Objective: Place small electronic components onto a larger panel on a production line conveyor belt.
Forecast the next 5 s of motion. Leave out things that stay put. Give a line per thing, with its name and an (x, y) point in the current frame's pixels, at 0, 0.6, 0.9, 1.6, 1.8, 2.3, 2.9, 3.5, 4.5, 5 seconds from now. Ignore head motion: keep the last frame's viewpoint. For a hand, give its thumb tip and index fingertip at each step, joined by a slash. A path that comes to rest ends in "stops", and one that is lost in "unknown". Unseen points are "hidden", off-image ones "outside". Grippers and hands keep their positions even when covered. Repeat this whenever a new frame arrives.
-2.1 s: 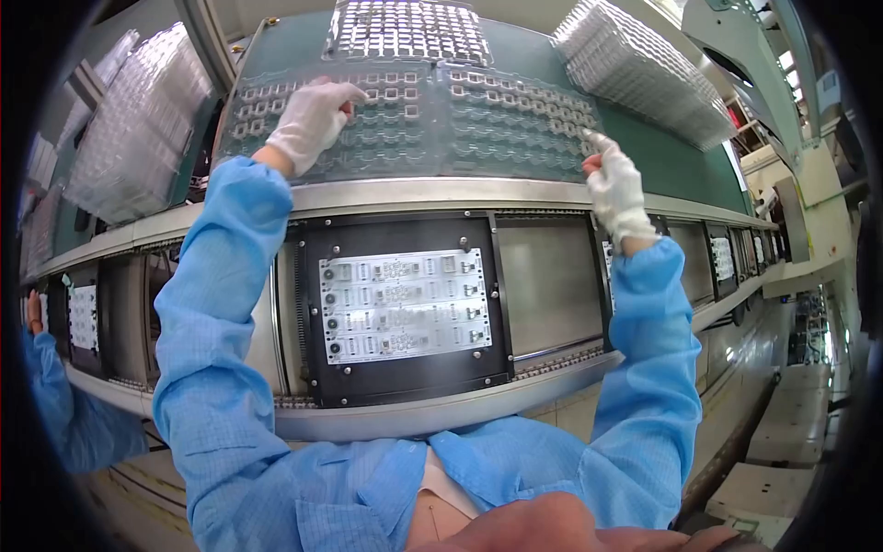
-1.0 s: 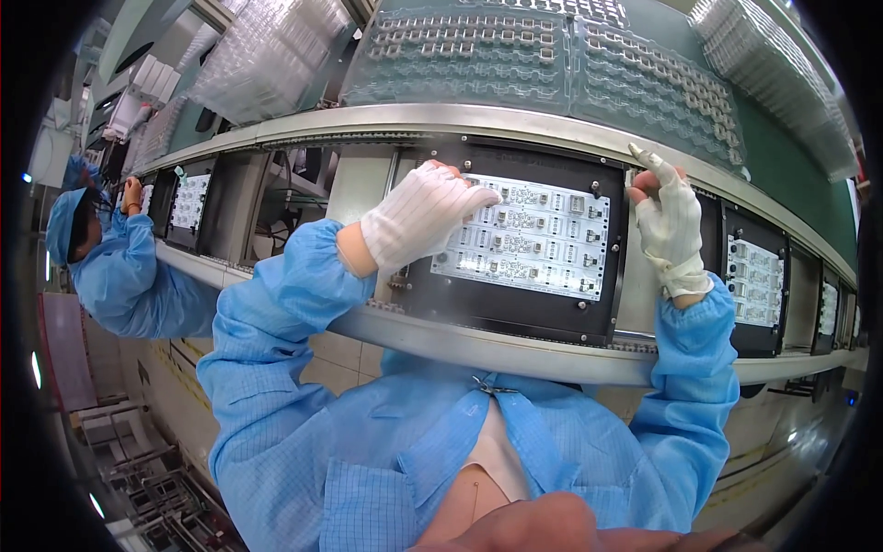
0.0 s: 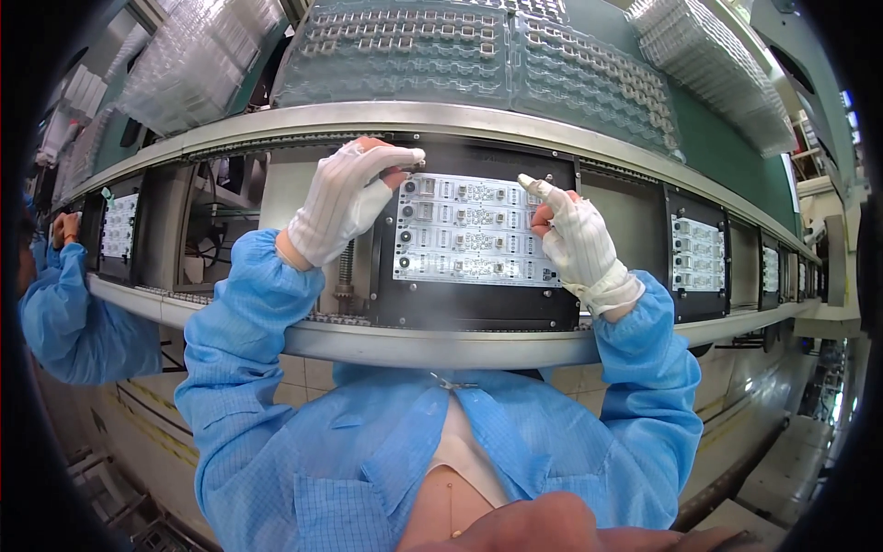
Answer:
small square metal connector: hidden hidden hidden hidden hidden (637, 166) (582, 194) hidden hidden (546, 232)
left hand: (397, 176)/(416, 155) (384, 166)/(399, 147) (437, 57)/(451, 41) (469, 42)/(486, 31) (460, 86)/(493, 67) (430, 242)/(449, 227) (425, 236)/(459, 223) (413, 284)/(437, 259) (409, 227)/(435, 213) (443, 27)/(460, 17)
right hand: (549, 231)/(525, 183) (548, 231)/(513, 195) (555, 239)/(537, 203) (678, 146)/(675, 111) (674, 146)/(661, 117) (624, 160)/(616, 117) (581, 204)/(582, 157) (569, 258)/(548, 206) (561, 247)/(525, 208) (579, 226)/(557, 184)

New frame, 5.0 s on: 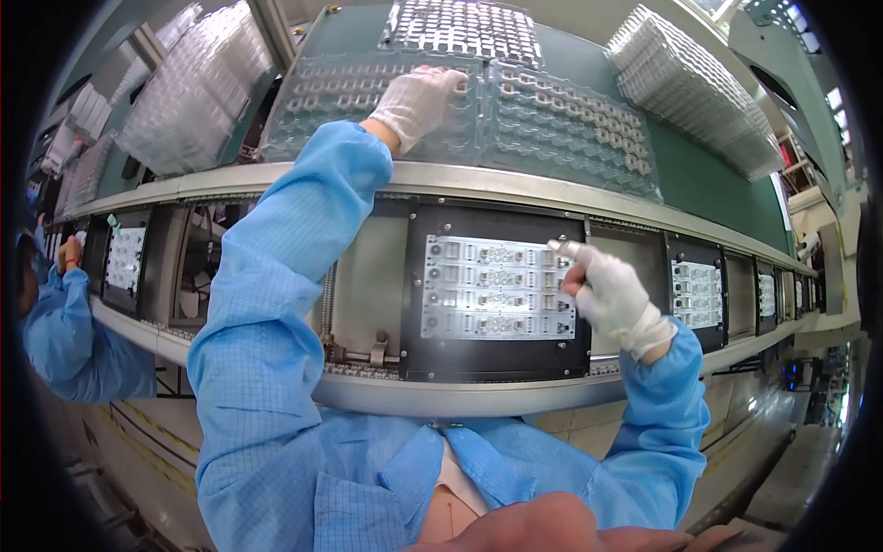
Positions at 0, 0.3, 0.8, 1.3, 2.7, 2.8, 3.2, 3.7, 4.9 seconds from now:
small square metal connector: hidden hidden hidden (586, 231) (565, 222) (568, 223) hidden hidden (552, 302)
small square metal connector: hidden hidden hidden (444, 235) (426, 279) (427, 279) (436, 280) (448, 282) (448, 282)
left hand: (447, 91)/(464, 80) (421, 78)/(437, 71) (424, 97)/(443, 83) (429, 246)/(465, 220) (423, 311)/(448, 301) (424, 308)/(449, 297) (433, 293)/(457, 276) (416, 275)/(435, 259) (413, 334)/(432, 323)
right hand: (577, 284)/(556, 246) (646, 192)/(643, 159) (634, 167)/(624, 140) (585, 240)/(602, 213) (561, 230)/(570, 205) (563, 230)/(572, 205) (571, 313)/(557, 262) (572, 323)/(538, 288) (573, 339)/(600, 299)

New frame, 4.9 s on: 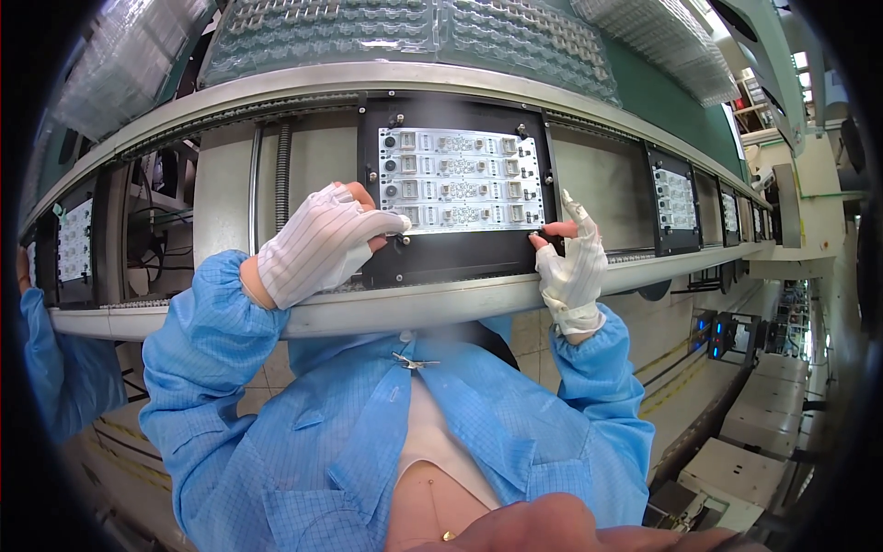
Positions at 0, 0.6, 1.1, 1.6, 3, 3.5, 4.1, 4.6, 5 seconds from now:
black carrier with white circuit panel: (461, 179) (461, 179) (461, 179) (461, 179) (461, 179) (461, 179) (461, 179) (467, 138) (508, 142)
small square metal connector: (407, 141) (407, 141) (407, 141) (407, 141) (407, 141) (407, 141) (414, 118) (420, 102) (433, 103)
small square metal connector: (407, 164) (407, 164) (407, 164) (407, 164) hidden hidden hidden (420, 123) (434, 124)
small square metal connector: (407, 189) (407, 189) (407, 189) (407, 189) (407, 189) (407, 189) (407, 189) (423, 153) (437, 154)
left hand: (375, 242)/(395, 227) (356, 242)/(377, 228) (394, 147)/(425, 121) (371, 121)/(409, 89) (421, 167)/(446, 147) (418, 174)/(452, 159) (378, 127)/(418, 111) (350, 123)/(379, 82) (391, 134)/(413, 105)
right hand: (538, 241)/(564, 196) (539, 230)/(546, 193) (538, 147)/(512, 119) (503, 139)/(482, 117) (522, 183)/(493, 155) (536, 101)/(514, 67) (510, 74)/(474, 42) (510, 113)/(475, 77) (458, 109)/(410, 77)

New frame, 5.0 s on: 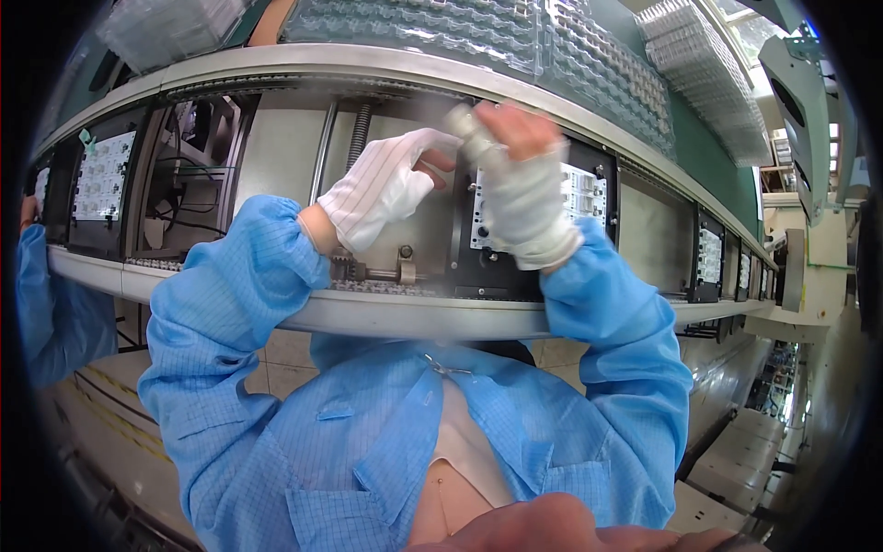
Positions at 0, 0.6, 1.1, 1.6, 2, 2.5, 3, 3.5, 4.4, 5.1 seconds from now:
black carrier with white circuit panel: (542, 206) (553, 210) (548, 208) (554, 206) (546, 210) (619, 231) (695, 247) stops
black carrier with white circuit panel: (103, 177) (103, 177) (103, 177) (103, 177) (103, 177) (103, 177) (103, 177) (106, 189) (117, 198) (481, 203)
strip of green tape: (87, 141) (87, 141) (87, 141) (87, 141) (87, 141) (87, 141) (87, 141) (88, 151) (89, 146) (396, 134)
small square metal connector: (473, 153) (492, 158) (508, 163) (495, 157) (468, 153) (512, 169) hidden hidden hidden hidden
small square metal connector: hidden hidden hidden (576, 202) (554, 197) hidden hidden hidden hidden hidden
small square metal connector: hidden hidden hidden (578, 222) (556, 219) hidden hidden hidden hidden hidden
small square metal connector: hidden hidden hidden (581, 243) (561, 242) hidden hidden hidden hidden hidden
small square metal connector: (471, 177) (491, 182) (506, 186) (494, 181) (468, 177) (511, 191) hidden hidden hidden hidden
small square metal connector: (469, 203) (489, 207) (504, 211) (492, 204) (466, 202) (512, 214) hidden hidden hidden hidden
left hand: (424, 173)/(451, 145) (421, 160)/(447, 140) (463, 205)/(464, 181) (459, 187)/(459, 177) (407, 170)/(417, 137) (439, 197)/(461, 162) (372, 188)/(393, 163) (136, 211)/(132, 210) (223, 241)/(227, 224) (371, 12)/(393, 2)
right hand: (498, 161)/(456, 121) (509, 101)/(468, 56) (539, 76)/(509, 29) (603, 214)/(621, 178) (585, 212)/(606, 183) (565, 242)/(566, 212) (516, 253)/(513, 243) (595, 166)/(588, 143) (624, 85)/(617, 61) (629, 153)/(639, 116)

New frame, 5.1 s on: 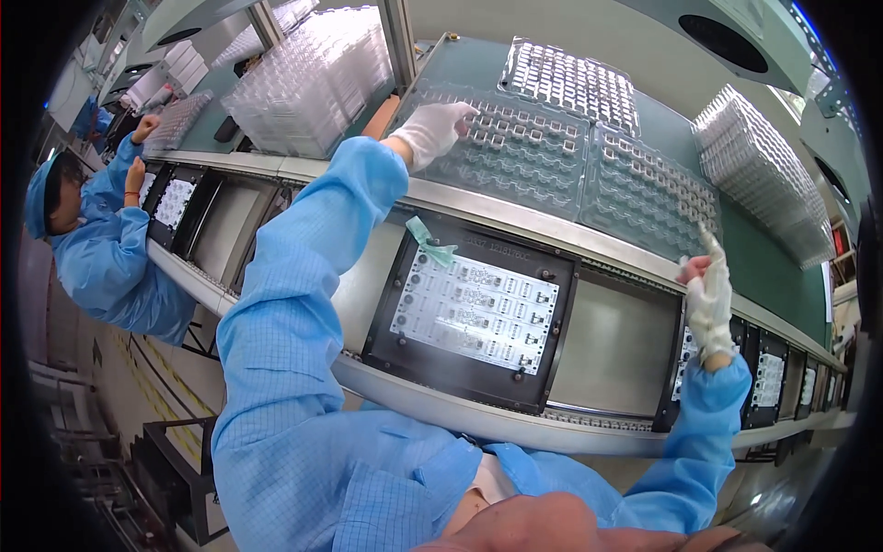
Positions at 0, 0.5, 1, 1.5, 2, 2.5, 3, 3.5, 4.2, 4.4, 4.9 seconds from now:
strip of green tape: (430, 244) (430, 244) (430, 244) (430, 244) (470, 256) (482, 243) (480, 243) (442, 200) (487, 256) (493, 257) (541, 286)
small square metal connector: (684, 262) (604, 282) (580, 284) (622, 223) hidden hidden hidden hidden hidden hidden hidden
small square metal connector: hidden (479, 122) (448, 227) (455, 186) (463, 145) (463, 145) (463, 145) (463, 145) (463, 145) (463, 145) hidden
left hand: (455, 126)/(474, 117) (471, 119)/(490, 110) (451, 224)/(472, 214) (462, 150)/(477, 139) (464, 239)/(472, 210) (500, 237)/(502, 218) (488, 224)/(498, 206) (440, 179)/(453, 157) (498, 263)/(500, 212) (494, 259)/(498, 223) (522, 295)/(530, 266)
right hand: (692, 270)/(701, 228) (612, 297)/(615, 250) (582, 295)/(592, 251) (634, 231)/(629, 189) (558, 246)/(541, 203) (529, 254)/(511, 222) (535, 255)/(532, 226) (547, 255)/(533, 230) (518, 277)/(530, 256) (530, 287)/(541, 254) (565, 292)/(578, 237)

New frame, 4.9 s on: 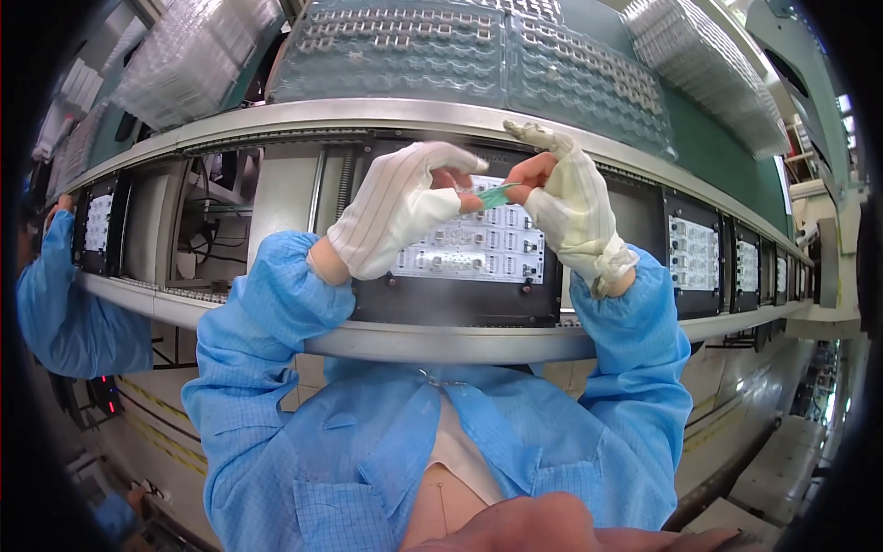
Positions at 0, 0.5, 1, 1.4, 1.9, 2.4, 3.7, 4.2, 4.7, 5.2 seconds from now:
strip of green tape: (493, 196) (489, 223) (502, 244) (505, 266) (504, 280) (509, 284) (562, 267) (573, 307) (562, 283) hidden
left hand: (470, 202)/(473, 171) (464, 221)/(469, 200) (483, 247)/(493, 215) (477, 265)/(490, 250) (482, 277)/(484, 270) (477, 283)/(488, 273) (533, 271)/(547, 251) (542, 295)/(556, 269) (534, 281)/(543, 264) (542, 273)/(550, 254)
right hand: (515, 192)/(520, 134) (531, 208)/(537, 168) (515, 241)/(532, 196) (533, 265)/(555, 219) (523, 270)/(542, 222) (517, 282)/(533, 240) (574, 255)/(583, 223) (567, 297)/(587, 271) (566, 284)/(588, 246) (564, 275)/(583, 245)

